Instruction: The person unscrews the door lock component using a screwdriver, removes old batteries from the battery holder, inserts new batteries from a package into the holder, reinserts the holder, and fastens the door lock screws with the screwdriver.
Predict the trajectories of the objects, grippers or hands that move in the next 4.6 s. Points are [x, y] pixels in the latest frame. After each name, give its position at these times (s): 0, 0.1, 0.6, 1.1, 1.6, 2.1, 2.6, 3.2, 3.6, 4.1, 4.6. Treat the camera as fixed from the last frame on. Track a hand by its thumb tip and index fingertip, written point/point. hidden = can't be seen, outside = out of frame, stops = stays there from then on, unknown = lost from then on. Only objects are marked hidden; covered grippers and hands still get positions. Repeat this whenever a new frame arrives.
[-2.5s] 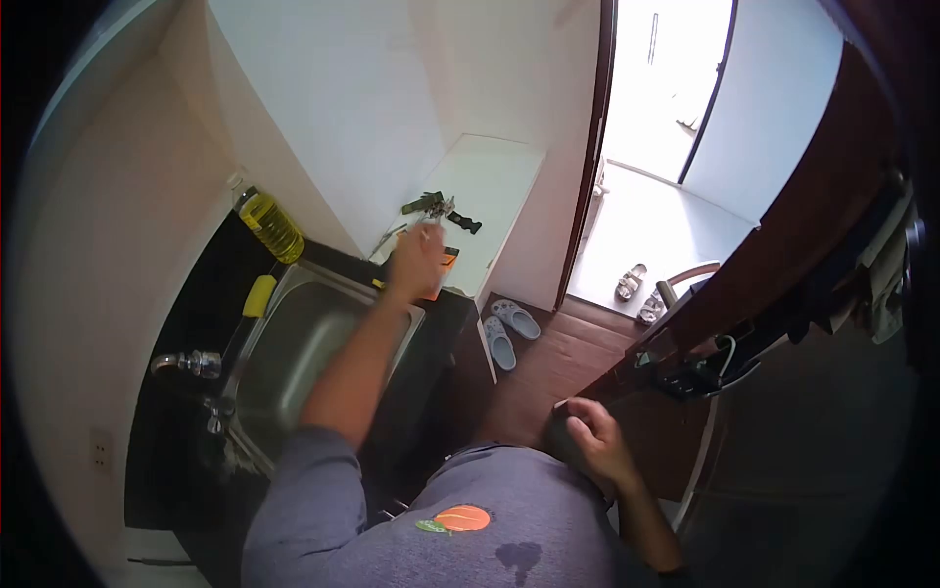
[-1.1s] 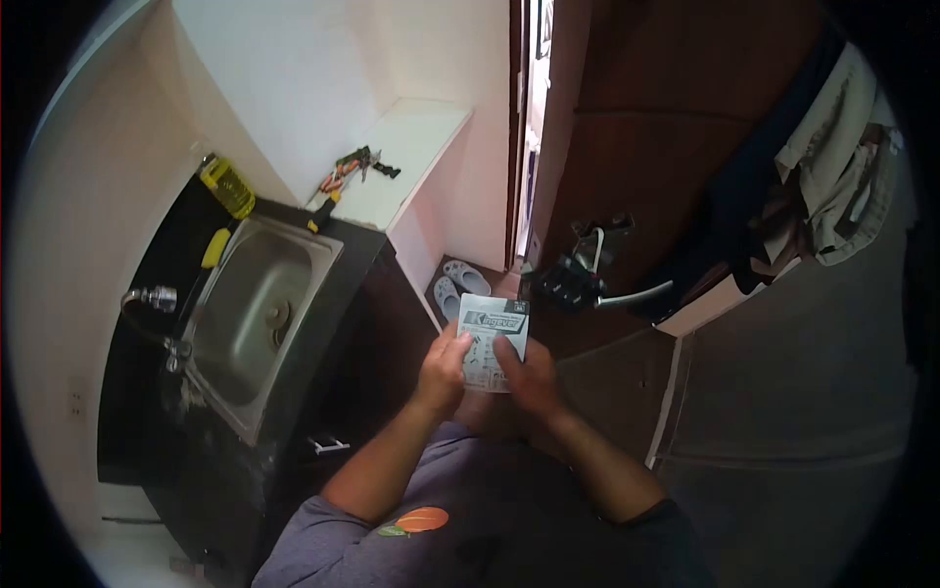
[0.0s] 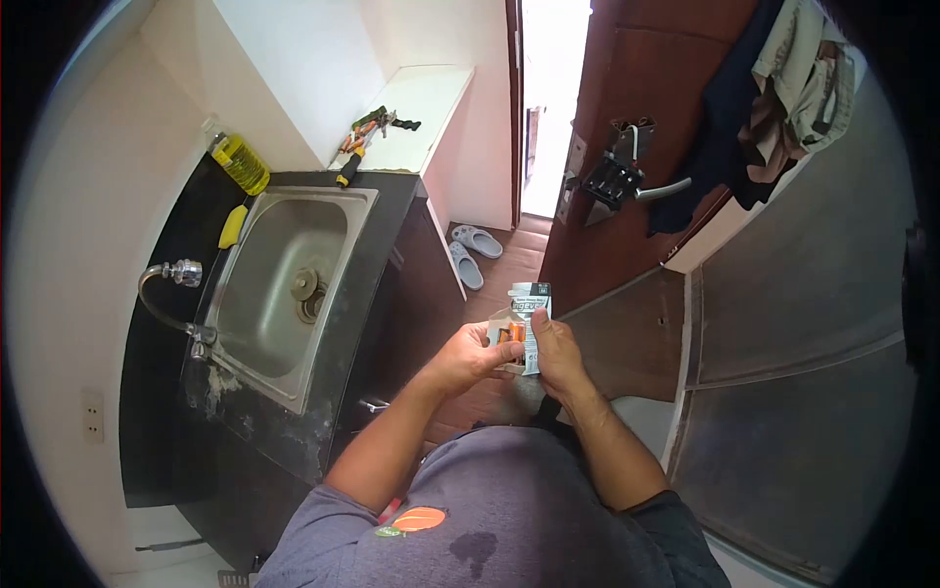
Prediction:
battery blister package: [523, 326] [526, 328] [567, 271] [541, 245] [515, 207] [472, 195] [386, 153] [406, 139] stops
orange AA battery: hidden hidden hidden hidden hidden hidden hidden hidden [670, 237] [657, 193] [636, 192]
left hand: [522, 348]/[525, 341] [527, 345]/[529, 335] [563, 291]/[553, 267] [530, 253]/[522, 226] [501, 217]/[497, 186] [449, 193]/[443, 170] [366, 132]/[362, 116] [564, 234]/[588, 247] [607, 203]/[611, 213] [615, 217]/[610, 208] [615, 226]/[612, 226]
right hand: [538, 308]/[509, 327] [544, 308]/[515, 324] [555, 275]/[557, 275] [543, 263]/[529, 246] [512, 224]/[510, 207] [487, 238]/[492, 222] [545, 287]/[536, 271] [565, 239]/[573, 211] [657, 243]/[668, 213] [654, 196]/[663, 184] [638, 187]/[647, 188]

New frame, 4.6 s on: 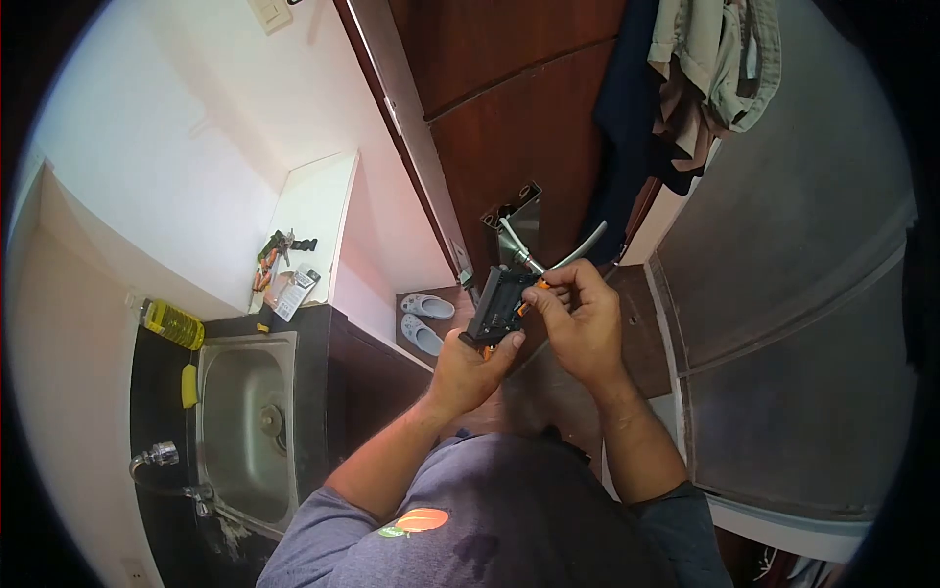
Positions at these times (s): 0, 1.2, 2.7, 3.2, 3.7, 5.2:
black battery holder: [499, 306] [508, 286] [489, 281] stops
orange AA battery: [530, 297] [530, 290] hidden [515, 282] stops
orange AA battery: hidden [548, 326] [506, 292] [501, 279] [498, 283] [505, 288]
orange AA battery: hidden [502, 342] hidden [499, 336] [549, 293] [535, 280]
left hand: [518, 338]/[518, 333] [483, 300]/[521, 287] [506, 308]/[517, 293] [488, 289]/[509, 273] [479, 289]/[498, 267] [499, 306]/[501, 272]
right hand: [532, 290]/[544, 284] [545, 341]/[542, 319] [531, 300]/[520, 265] [519, 342]/[527, 331] [559, 310]/[552, 276] [537, 282]/[549, 263]

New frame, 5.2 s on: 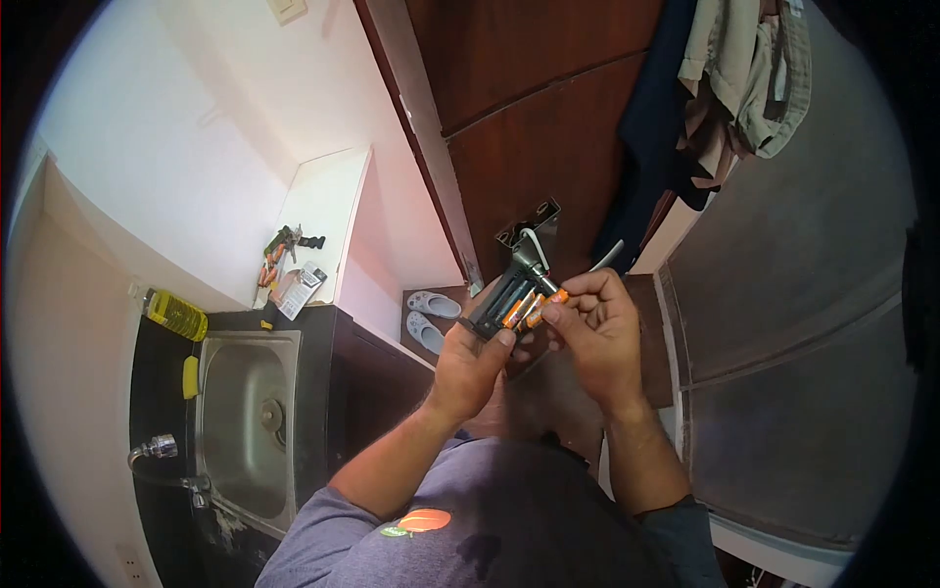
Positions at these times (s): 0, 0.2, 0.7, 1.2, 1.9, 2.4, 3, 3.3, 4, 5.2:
black battery holder: [501, 306] [499, 306] [497, 307] [492, 304] [492, 303] [494, 295] [498, 295] [494, 298] [488, 303] [594, 186]
orange AA battery: [529, 310] hidden hidden hidden [516, 314] hidden hidden hidden [509, 317] hidden
orange AA battery: [515, 310] hidden hidden hidden [504, 306] hidden hidden hidden [494, 308] hidden
orange AA battery: [548, 306] [529, 301] [518, 303] [501, 299] [497, 290] hidden hidden hidden [490, 293] hidden
orange AA battery: hidden hidden hidden hidden [565, 318] [503, 293] [507, 293] [507, 288] [481, 281] hidden
left hand: [509, 329]/[512, 292] [515, 330]/[514, 292] [512, 328]/[515, 299] [495, 319]/[510, 293] [483, 302]/[496, 281] [488, 331]/[487, 274] [490, 328]/[492, 276] [487, 322]/[490, 276] [452, 289]/[475, 275] [550, 278]/[534, 207]
right hand: [550, 308]/[563, 288] [531, 298]/[547, 289] [527, 301]/[535, 295] [520, 339]/[525, 289] [577, 360]/[568, 328] [512, 333]/[491, 305] [514, 334]/[494, 302] [511, 328]/[493, 297] [612, 339]/[611, 320] [585, 233]/[599, 149]

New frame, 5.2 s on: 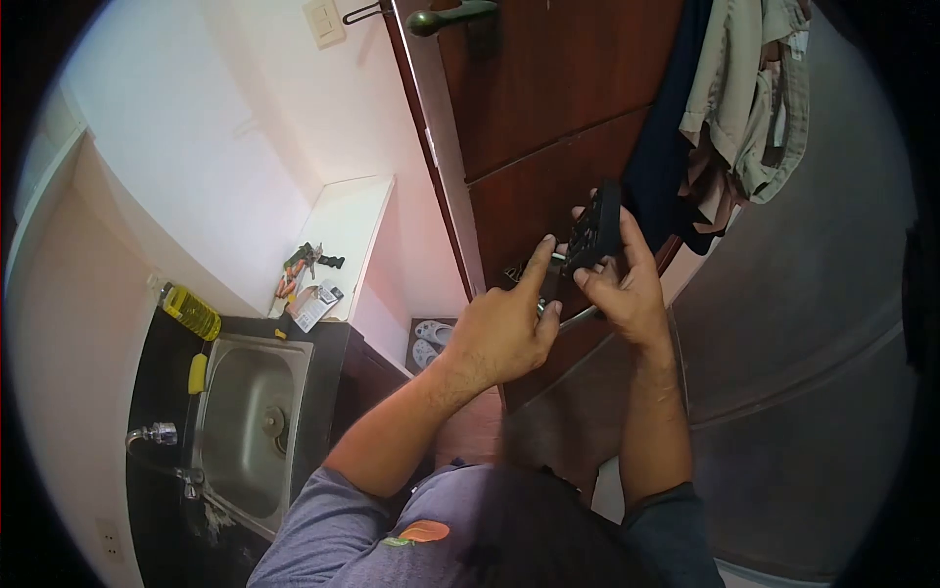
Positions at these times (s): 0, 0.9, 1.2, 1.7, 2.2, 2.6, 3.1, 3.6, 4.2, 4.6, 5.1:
black battery holder: [593, 231] [543, 225] [546, 225] [548, 229] [536, 245] [540, 246] [537, 263] [542, 273] stops
yellow and black screwdriver: [284, 320] [284, 320] [284, 320] [284, 320] [284, 320] [284, 320] [284, 320] [284, 320] [284, 320] [284, 320] [284, 300]
brown wooden door: [555, 176] [551, 169] [553, 167] [554, 169] [553, 175] [551, 176] [547, 185] [559, 196] stops
left hand: [550, 311]/[540, 247] [498, 278]/[434, 214] [531, 266]/[446, 217] [519, 274]/[446, 223] [504, 241]/[482, 223] [511, 240]/[479, 228] [511, 267]/[461, 234] [473, 292]/[426, 244] [266, 313]/[264, 310] [279, 304]/[273, 296] [278, 298]/[278, 298]
right hand: [582, 272]/[600, 198] [511, 259]/[571, 213] [512, 259]/[574, 212] [520, 260]/[575, 217] [525, 287]/[556, 222] [529, 286]/[552, 223] [525, 297]/[547, 251] [533, 306]/[556, 255] [325, 361]/[317, 350] [282, 329]/[275, 309] [278, 334]/[268, 332]

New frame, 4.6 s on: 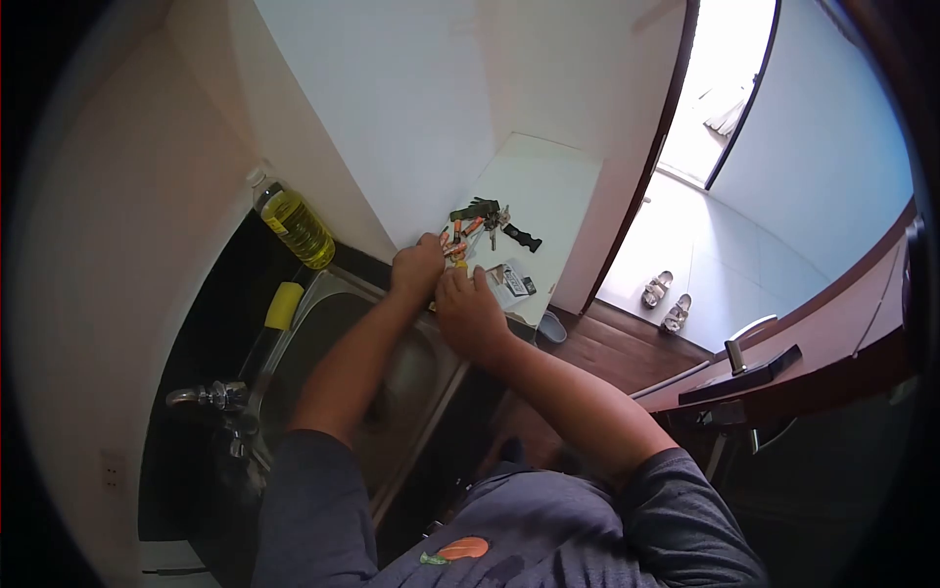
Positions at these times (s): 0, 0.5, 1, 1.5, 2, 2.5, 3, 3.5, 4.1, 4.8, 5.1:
yellow and black screwdriver: [460, 268] [459, 272] [473, 282] [611, 316] [714, 505] [781, 546] [787, 543] [785, 541] [795, 506] [784, 494] [797, 499]
long metal screw: hidden hidden hidden hidden [486, 285] [715, 475] [739, 457] [759, 451] [778, 398] [797, 410] [815, 422]
long metal screw: hidden hidden hidden hidden hidden [729, 516] [750, 502] [763, 495] [782, 462] hidden hidden
left hand: [434, 262]/[428, 249] [441, 258]/[437, 256] [447, 248]/[442, 249] [445, 251]/[441, 254] [514, 309]/[523, 303] [736, 495]/[743, 494] [762, 477]/[768, 476] [777, 472]/[781, 471] [796, 433]/[805, 425] [810, 461]/[816, 455] [805, 459]/[813, 447]
right hand: [448, 311]/[445, 280] [445, 319]/[429, 309] [475, 320]/[465, 307] [629, 348]/[661, 331] [757, 527]/[759, 501] [791, 567]/[798, 551] [790, 566]/[798, 555] [788, 567]/[799, 551] [789, 543]/[807, 525] [794, 528]/[786, 517] [786, 544]/[809, 517]

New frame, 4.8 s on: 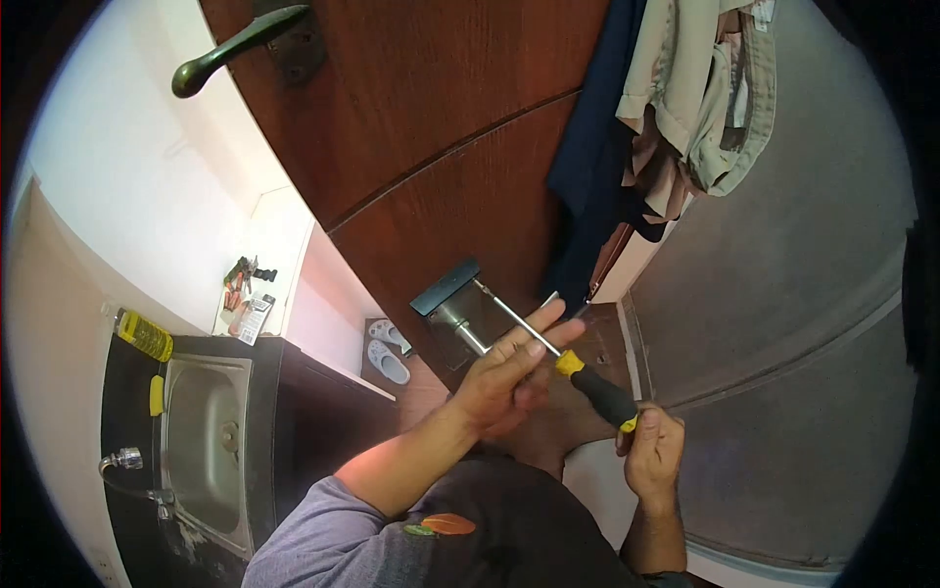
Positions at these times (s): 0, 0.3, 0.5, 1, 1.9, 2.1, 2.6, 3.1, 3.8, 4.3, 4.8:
yellow and black screwdriver: [590, 384] [589, 384] [587, 382] [587, 381] [598, 373] [595, 382] [610, 372] [654, 434] [477, 388] [487, 383] [485, 380]
white and orange key card: hidden hidden hidden hidden hidden hidden hidden [221, 311] [233, 299] [206, 319] [189, 272]
brown wooden door: [448, 198] [448, 198] [448, 198] [448, 198] [448, 198] [448, 198] [448, 198] [448, 198] [445, 201] [461, 205] [469, 199]
left hand: [535, 331]/[557, 319] [538, 332]/[557, 312] [532, 337]/[555, 324] [526, 323]/[551, 306] [523, 352]/[540, 330] [377, 374]/[410, 369] [224, 353]/[219, 350] [226, 322]/[215, 316] [231, 311]/[224, 315] [199, 325]/[198, 322] [189, 284]/[192, 275]
right hand: [629, 420]/[622, 408] [605, 449]/[635, 399] [609, 440]/[634, 396] [608, 444]/[637, 399] [634, 416]/[627, 386] [616, 423]/[640, 375] [627, 413]/[647, 381] [691, 444]/[689, 403] [462, 390]/[476, 377] [468, 385]/[486, 372] [469, 383]/[484, 366]

